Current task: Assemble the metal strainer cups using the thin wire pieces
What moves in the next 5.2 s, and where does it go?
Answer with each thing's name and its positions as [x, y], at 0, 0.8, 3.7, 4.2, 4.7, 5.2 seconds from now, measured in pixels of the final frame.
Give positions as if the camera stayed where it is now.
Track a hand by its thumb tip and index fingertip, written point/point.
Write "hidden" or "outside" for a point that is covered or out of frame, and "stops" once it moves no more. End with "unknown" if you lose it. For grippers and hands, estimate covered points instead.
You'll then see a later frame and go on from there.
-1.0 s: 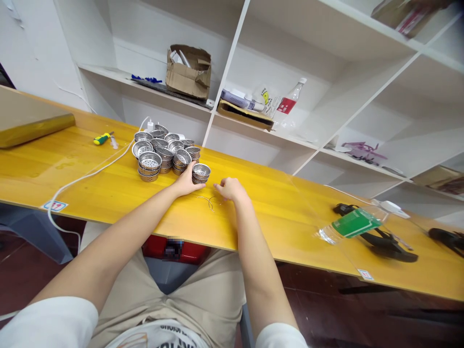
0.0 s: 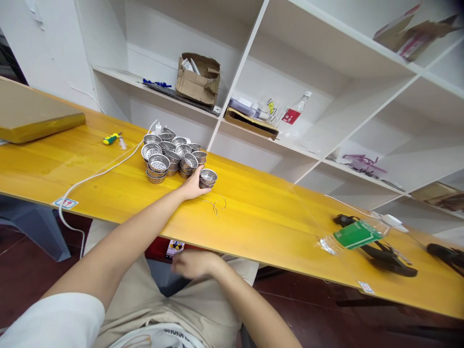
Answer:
right hand: [167, 292]/[171, 289] [224, 188]/[229, 194] [229, 198]/[227, 200] [226, 196]/[225, 199] [228, 199]/[228, 200] [229, 199]/[228, 199]

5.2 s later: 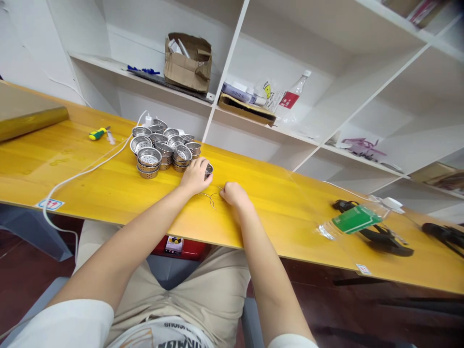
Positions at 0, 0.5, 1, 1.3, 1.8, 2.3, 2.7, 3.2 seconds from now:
perforated metal strainer cup: [207, 169] [207, 170] [206, 170] [206, 170] [204, 167] [216, 175] stops
thin curved wire piece: [219, 192] [219, 192] [218, 194] [225, 183] [222, 181] [231, 174] [225, 176] [224, 175]
left hand: [210, 174]/[211, 163] [211, 174]/[210, 164] [211, 175]/[210, 163] [210, 174]/[205, 159] [209, 173]/[203, 158] [217, 183]/[219, 163] stops
right hand: [226, 191]/[225, 192] [224, 196]/[222, 196] [221, 196]/[223, 195] [227, 183]/[224, 189] [223, 171]/[223, 180] [239, 160]/[234, 172] [228, 164]/[227, 176] [226, 166]/[226, 177]

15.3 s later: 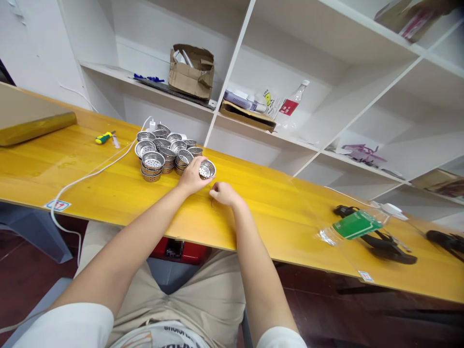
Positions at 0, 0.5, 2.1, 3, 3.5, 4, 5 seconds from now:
perforated metal strainer cup: [207, 170] [209, 172] [215, 176] [221, 180] stops
thin curved wire piece: [212, 198] [221, 181] [225, 181] hidden hidden [225, 176] [220, 176]
left hand: [212, 176]/[208, 160] [214, 180]/[213, 174] [209, 184]/[206, 169] [210, 185]/[206, 170] [212, 182]/[209, 168] [213, 185]/[210, 166] [214, 182]/[218, 168]
right hand: [212, 193]/[214, 195] [220, 177]/[222, 176] [229, 173]/[223, 182] [225, 172]/[224, 177] [214, 174]/[215, 184] [228, 165]/[225, 176] [223, 167]/[218, 181]

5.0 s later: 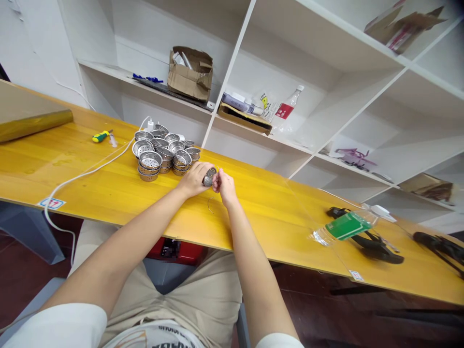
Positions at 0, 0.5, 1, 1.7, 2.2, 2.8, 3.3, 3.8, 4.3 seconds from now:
perforated metal strainer cup: [210, 177] [211, 180] [213, 185] [212, 178] [217, 178] [227, 174] stops
left hand: [212, 182]/[216, 168] [211, 188]/[215, 167] [214, 195]/[217, 174] [218, 190]/[212, 171] [215, 189]/[216, 168] [204, 175]/[205, 170] [203, 176]/[204, 171] [204, 177]/[204, 171] [207, 181]/[204, 173]
right hand: [220, 167]/[215, 181] [218, 168]/[216, 184] [216, 175]/[218, 188] [215, 173]/[221, 176] [218, 175]/[224, 176] [229, 176]/[234, 175] [228, 177]/[231, 177] [232, 173]/[233, 176] [215, 182]/[215, 187]

